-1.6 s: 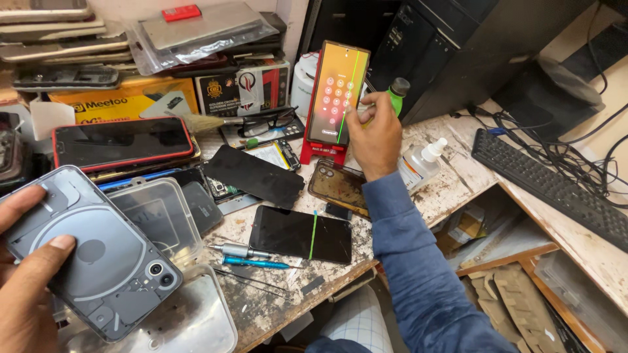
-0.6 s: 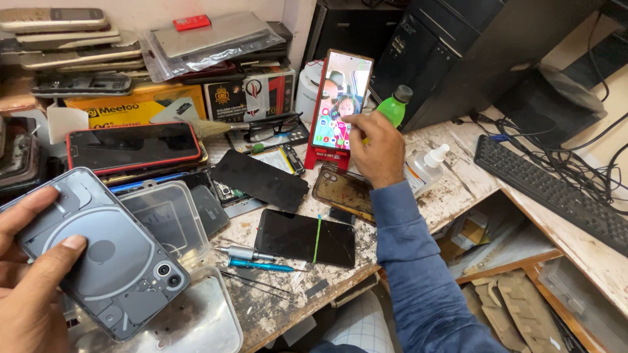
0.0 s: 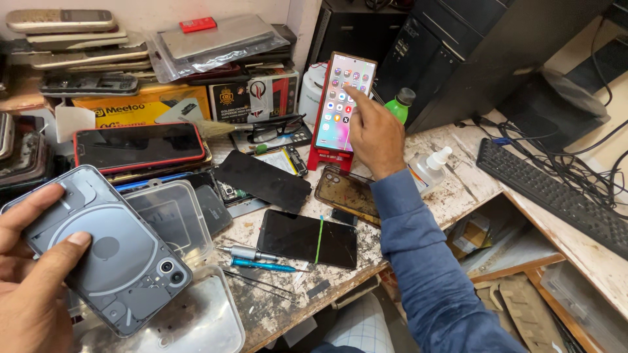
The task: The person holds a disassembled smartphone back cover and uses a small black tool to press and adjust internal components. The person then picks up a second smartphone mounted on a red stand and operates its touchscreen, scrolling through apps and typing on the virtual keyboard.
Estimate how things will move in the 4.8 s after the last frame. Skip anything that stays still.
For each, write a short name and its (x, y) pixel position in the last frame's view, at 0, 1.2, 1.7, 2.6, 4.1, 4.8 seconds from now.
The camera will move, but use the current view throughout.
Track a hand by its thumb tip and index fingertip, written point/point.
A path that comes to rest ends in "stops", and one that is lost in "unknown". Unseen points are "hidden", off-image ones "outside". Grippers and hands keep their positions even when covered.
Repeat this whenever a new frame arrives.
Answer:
right hand: (356, 111)/(347, 87) (370, 111)/(370, 94) (365, 104)/(383, 83) (350, 115)/(364, 94) (343, 107)/(343, 76) (362, 129)/(368, 101)

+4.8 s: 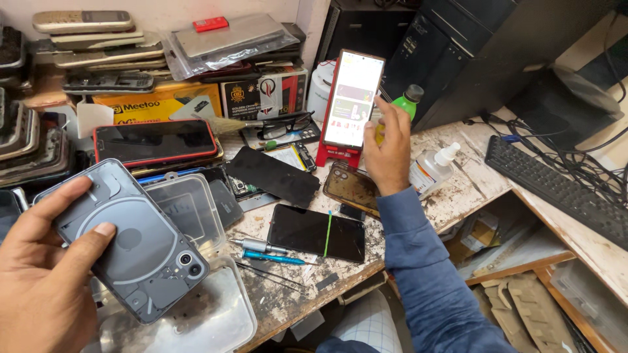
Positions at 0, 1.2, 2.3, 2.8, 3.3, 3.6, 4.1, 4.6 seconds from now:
right hand: (370, 125)/(377, 98) (366, 152)/(363, 128) (352, 158)/(343, 135) (354, 156)/(346, 134) (356, 156)/(347, 126) (359, 153)/(352, 128) stops

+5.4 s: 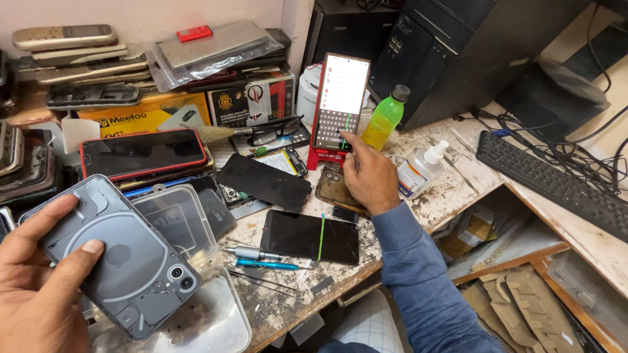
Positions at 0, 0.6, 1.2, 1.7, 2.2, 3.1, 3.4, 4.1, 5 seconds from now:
right hand: (351, 156)/(346, 130) (351, 157)/(346, 131) (341, 112)/(349, 72) (347, 101)/(355, 63) (345, 98)/(356, 60) (365, 104)/(374, 72) (365, 126)/(373, 101) (354, 136)/(367, 105) (352, 135)/(345, 110)

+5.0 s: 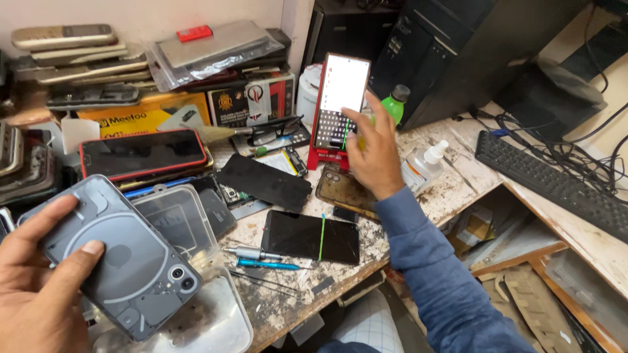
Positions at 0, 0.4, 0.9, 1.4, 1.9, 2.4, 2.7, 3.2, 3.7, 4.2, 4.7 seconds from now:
grey transparent-back smartphone: (117, 255) (119, 257) (118, 258) (119, 257) (119, 258) (120, 257) (120, 258) (120, 259) (129, 246) (125, 249) (98, 263)
left hand: (99, 248)/(67, 203) (101, 249)/(69, 205) (98, 249)/(69, 205) (99, 249)/(71, 205) (99, 249)/(71, 206) (101, 249)/(72, 205) (100, 250)/(70, 205) (100, 252)/(71, 208) (101, 242)/(82, 199) (108, 238)/(16, 180) (88, 266)/(58, 247)
right hand: (352, 135)/(345, 112) (364, 117)/(361, 92) (360, 109)/(363, 78) (350, 105)/(351, 70) (353, 104)/(355, 68) (360, 107)/(357, 82) (357, 107)/(356, 81) (351, 109)/(346, 81) (371, 105)/(365, 81) (372, 117)/(365, 93) (378, 107)/(384, 82)

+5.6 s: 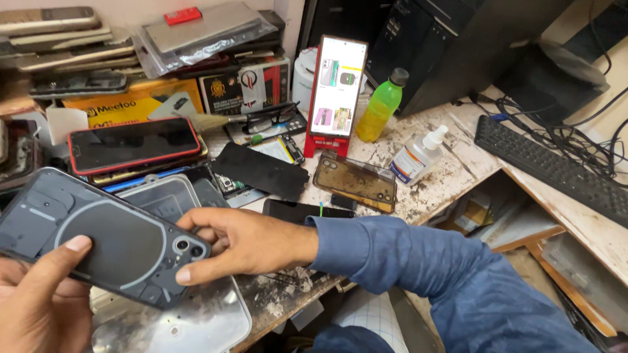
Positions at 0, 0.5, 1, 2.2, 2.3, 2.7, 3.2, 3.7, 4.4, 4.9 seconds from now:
grey transparent-back smartphone: (101, 238) (125, 223) (177, 258) (142, 237) (140, 236) (134, 237) stops
left hand: (75, 240)/(68, 215) (91, 245)/(86, 214) (143, 268)/(155, 237) (114, 248)/(123, 224) (114, 248)/(122, 223) (111, 245)/(121, 217) (110, 245)/(117, 217) stops
right hand: (185, 278)/(173, 252) (207, 212)/(194, 196) (191, 188)/(179, 177) (274, 137)/(267, 134) (275, 137)/(269, 133) (313, 100)/(321, 78) (332, 83)/(352, 45) (356, 98)/(368, 69) (349, 119)/(360, 89) (345, 122)/(357, 89)

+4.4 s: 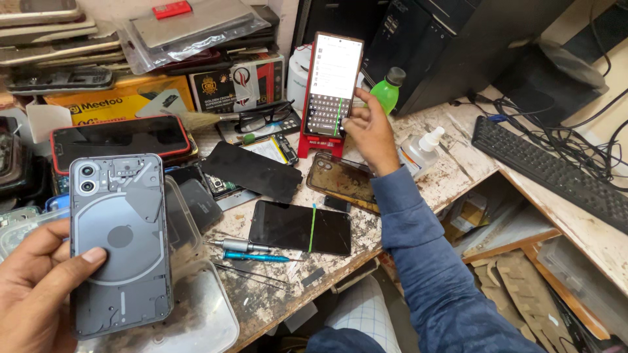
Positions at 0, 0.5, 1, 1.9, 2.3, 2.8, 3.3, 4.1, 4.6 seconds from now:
left hand: (97, 256)/(102, 223) (96, 253)/(103, 222) (96, 252)/(104, 224) (95, 253)/(103, 224) (95, 252)/(104, 223) (98, 252)/(104, 223) (95, 256)/(103, 223) (93, 258)/(101, 225) (93, 269)/(99, 235)
right hand: (346, 121)/(358, 90) (343, 124)/(355, 91) (343, 124)/(355, 91) (345, 121)/(356, 92) (343, 116)/(360, 85) (347, 101)/(352, 69) (351, 78)/(345, 54) (354, 79)/(352, 55) (355, 82)/(344, 63)

